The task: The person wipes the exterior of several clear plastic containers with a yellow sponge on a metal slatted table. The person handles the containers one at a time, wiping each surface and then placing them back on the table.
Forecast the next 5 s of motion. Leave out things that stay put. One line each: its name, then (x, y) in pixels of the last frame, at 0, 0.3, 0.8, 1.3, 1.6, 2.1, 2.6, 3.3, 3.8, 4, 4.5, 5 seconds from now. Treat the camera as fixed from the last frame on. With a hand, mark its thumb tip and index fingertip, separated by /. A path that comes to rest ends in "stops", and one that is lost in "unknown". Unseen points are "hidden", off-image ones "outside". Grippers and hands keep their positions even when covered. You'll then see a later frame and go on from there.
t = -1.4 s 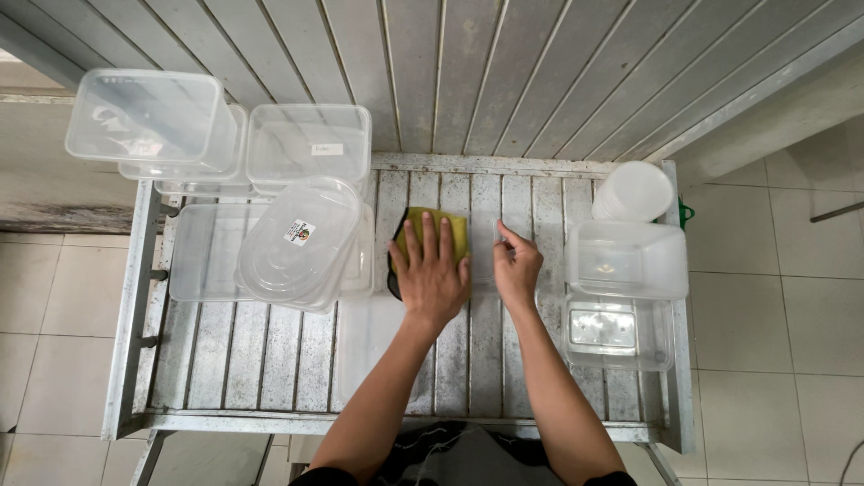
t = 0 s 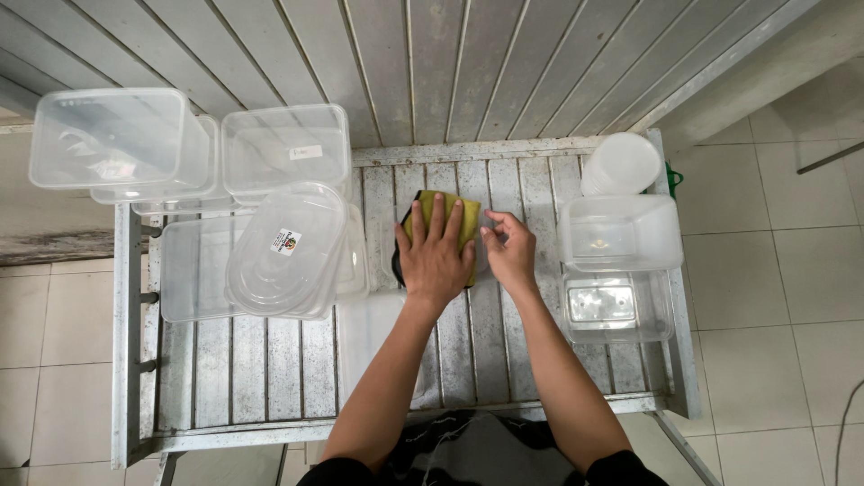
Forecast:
yellow cloth with black edge: (439, 229) (404, 248) (402, 263) (409, 273) (396, 263) (432, 232) (396, 237) (390, 239) (452, 240) (440, 243) (453, 235) (410, 232)
clear rectangular lid: (437, 243) (438, 248) (443, 255) (450, 256) (442, 259) (435, 244) (435, 244) (434, 245) (437, 252) (433, 249) (438, 244) (438, 241)
left hand: (469, 244)/(455, 203) (431, 257)/(404, 222) (405, 261)/(387, 233) (372, 254)/(373, 227) (404, 260)/(376, 231) (456, 248)/(443, 216) (431, 243)/(402, 210) (423, 250)/(403, 214) (484, 257)/(477, 216) (471, 265)/(464, 224) (482, 249)/(476, 210) (435, 239)/(421, 203)
right hand: (484, 229)/(486, 213) (485, 230)/(486, 216) (490, 224)/(494, 215) (514, 241)/(510, 235) (500, 238)/(497, 238) (486, 242)/(488, 227) (487, 245)/(487, 230) (489, 241)/(490, 226) (489, 240)/(485, 229) (491, 241)/(491, 225) (493, 248)/(491, 228) (490, 248)/(488, 228)

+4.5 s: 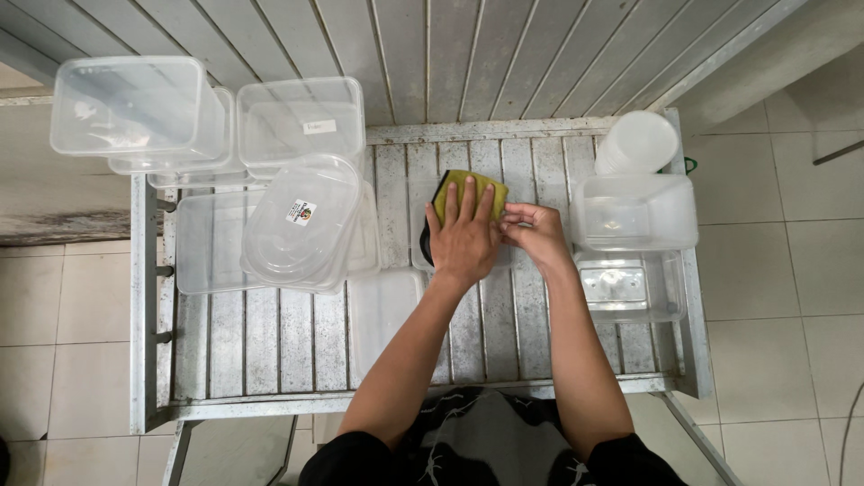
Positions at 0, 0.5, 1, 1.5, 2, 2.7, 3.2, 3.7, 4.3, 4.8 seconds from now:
yellow cloth with black edge: (464, 211) (421, 207) (458, 211) (434, 215) (458, 214) (440, 213) (419, 203) (465, 198) (427, 205) (424, 200)
left hand: (493, 225)/(488, 185) (445, 214)/(432, 177) (485, 239)/(485, 196) (464, 238)/(455, 196) (484, 243)/(483, 197) (472, 230)/(459, 190) (451, 212)/(432, 173) (493, 217)/(490, 177) (460, 221)/(443, 182) (454, 218)/(438, 180)

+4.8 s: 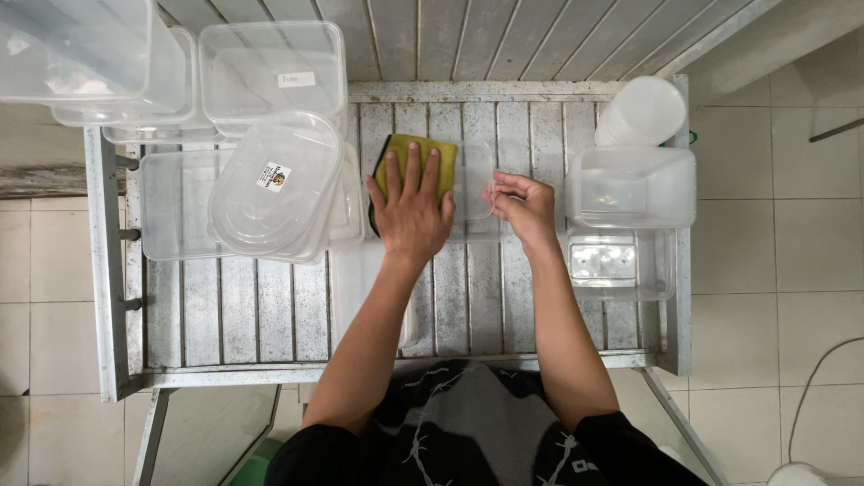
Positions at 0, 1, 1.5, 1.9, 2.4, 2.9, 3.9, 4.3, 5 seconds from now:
yellow cloth with black edge: (414, 174) (428, 186) (405, 212) (390, 266) (290, 346) (309, 345) (276, 339) (225, 385) (160, 278)
clear rectangular lid: (437, 189) (433, 189) (437, 190) (435, 231) (376, 309) (374, 312) (377, 311) stops
left hand: (446, 195)/(431, 152) (468, 227)/(453, 170) (409, 228)/(422, 203) (390, 280)/(374, 260) (299, 359)/(278, 342) (329, 361)/(298, 341) (283, 354)/(280, 347) (210, 390)/(179, 360) (174, 288)/(146, 259)
right hand: (495, 194)/(494, 175) (496, 186)/(497, 171) (503, 186)/(498, 166) (466, 254)/(465, 232) (426, 314)/(425, 301) (410, 322)/(415, 305) (402, 322)/(420, 303) (350, 332)/(366, 298) (286, 225)/(330, 206)

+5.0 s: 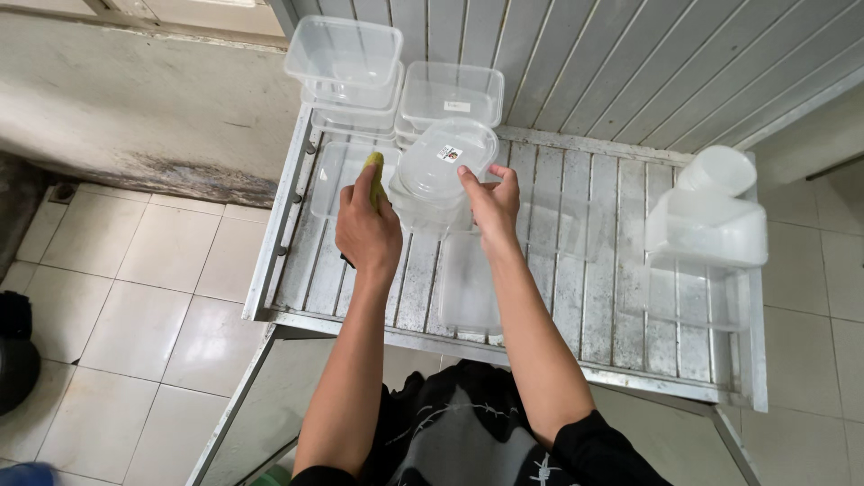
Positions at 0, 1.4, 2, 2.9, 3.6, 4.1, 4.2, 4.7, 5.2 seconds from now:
yellow cloth with black edge: (373, 182) (261, 212) (259, 188) (484, 191) (537, 202) (548, 198) (546, 207) (539, 212) (555, 210)
clear oval lid with sticker: (447, 159) (323, 183) (335, 173) stops
left hand: (377, 193)/(371, 165) (274, 213)/(255, 192) (267, 194)/(254, 170) (474, 202)/(471, 174) (532, 200)/(530, 187) (562, 211)/(563, 186) (566, 222)/(565, 198) (564, 220)/(552, 201) (591, 232)/(585, 205)
right hand: (461, 171)/(486, 171) (348, 197)/(361, 183) (347, 189)/(348, 176) (513, 197)/(527, 177) (555, 213)/(569, 193) (586, 225)/(599, 213) (593, 218)/(599, 212) (596, 214)/(592, 211) (590, 216)/(585, 219)

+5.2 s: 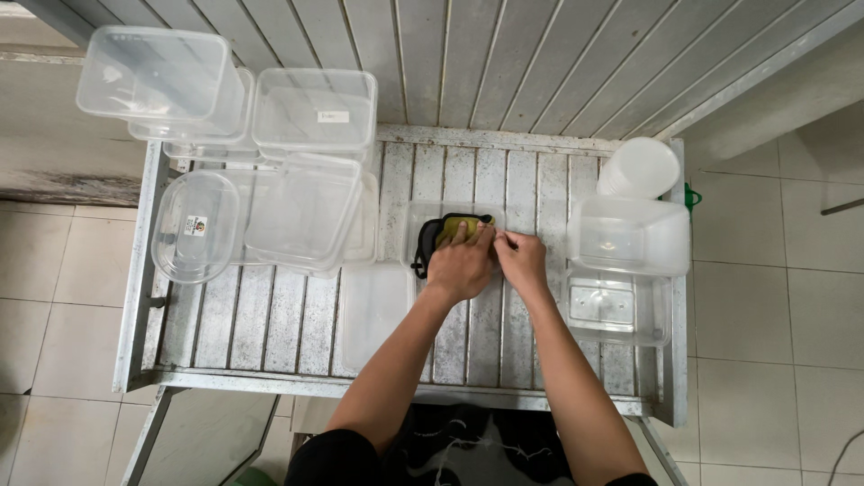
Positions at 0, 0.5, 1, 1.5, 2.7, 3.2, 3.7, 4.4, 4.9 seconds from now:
yellow cloth with black edge: (454, 238) (434, 240) (457, 241) (440, 236) (438, 234) (459, 239) (440, 237) (438, 237) (457, 240)
left hand: (493, 261)/(488, 226) (480, 273)/(460, 233) (501, 267)/(484, 231) (479, 264)/(462, 248) (490, 262)/(466, 223) (505, 257)/(487, 229) (491, 258)/(465, 223) (471, 260)/(464, 235) (493, 245)/(479, 229)
right hand: (498, 235)/(497, 236) (507, 243)/(511, 204) (509, 230)/(512, 204) (511, 234)/(523, 207) (508, 240)/(514, 214) stops

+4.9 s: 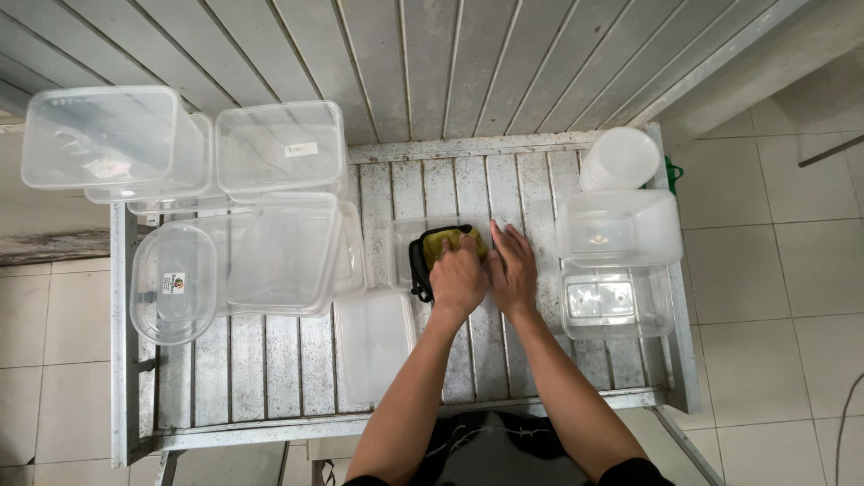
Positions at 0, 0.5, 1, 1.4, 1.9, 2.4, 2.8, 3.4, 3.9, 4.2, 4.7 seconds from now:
yellow cloth with black edge: (447, 254) (432, 228) (453, 231) (442, 250) (428, 246) (437, 255) (422, 255) (426, 258) (412, 244) (449, 227) (421, 229)
left hand: (483, 254)/(466, 239) (418, 230)/(420, 226) (476, 235)/(473, 223) (468, 267)/(468, 261) (458, 257)/(451, 235) (475, 274)/(460, 270) (464, 276)/(442, 255) (474, 279)/(444, 248) (464, 265)/(425, 227) (484, 258)/(467, 216) (453, 254)/(416, 216)
right hand: (493, 250)/(493, 224) (490, 247)/(492, 221) (490, 248)/(491, 228) (490, 248)/(491, 217) (488, 248)/(486, 219) (490, 247)/(488, 218) (489, 249)/(489, 218) (483, 231)/(477, 224) (488, 237)/(483, 222) stops

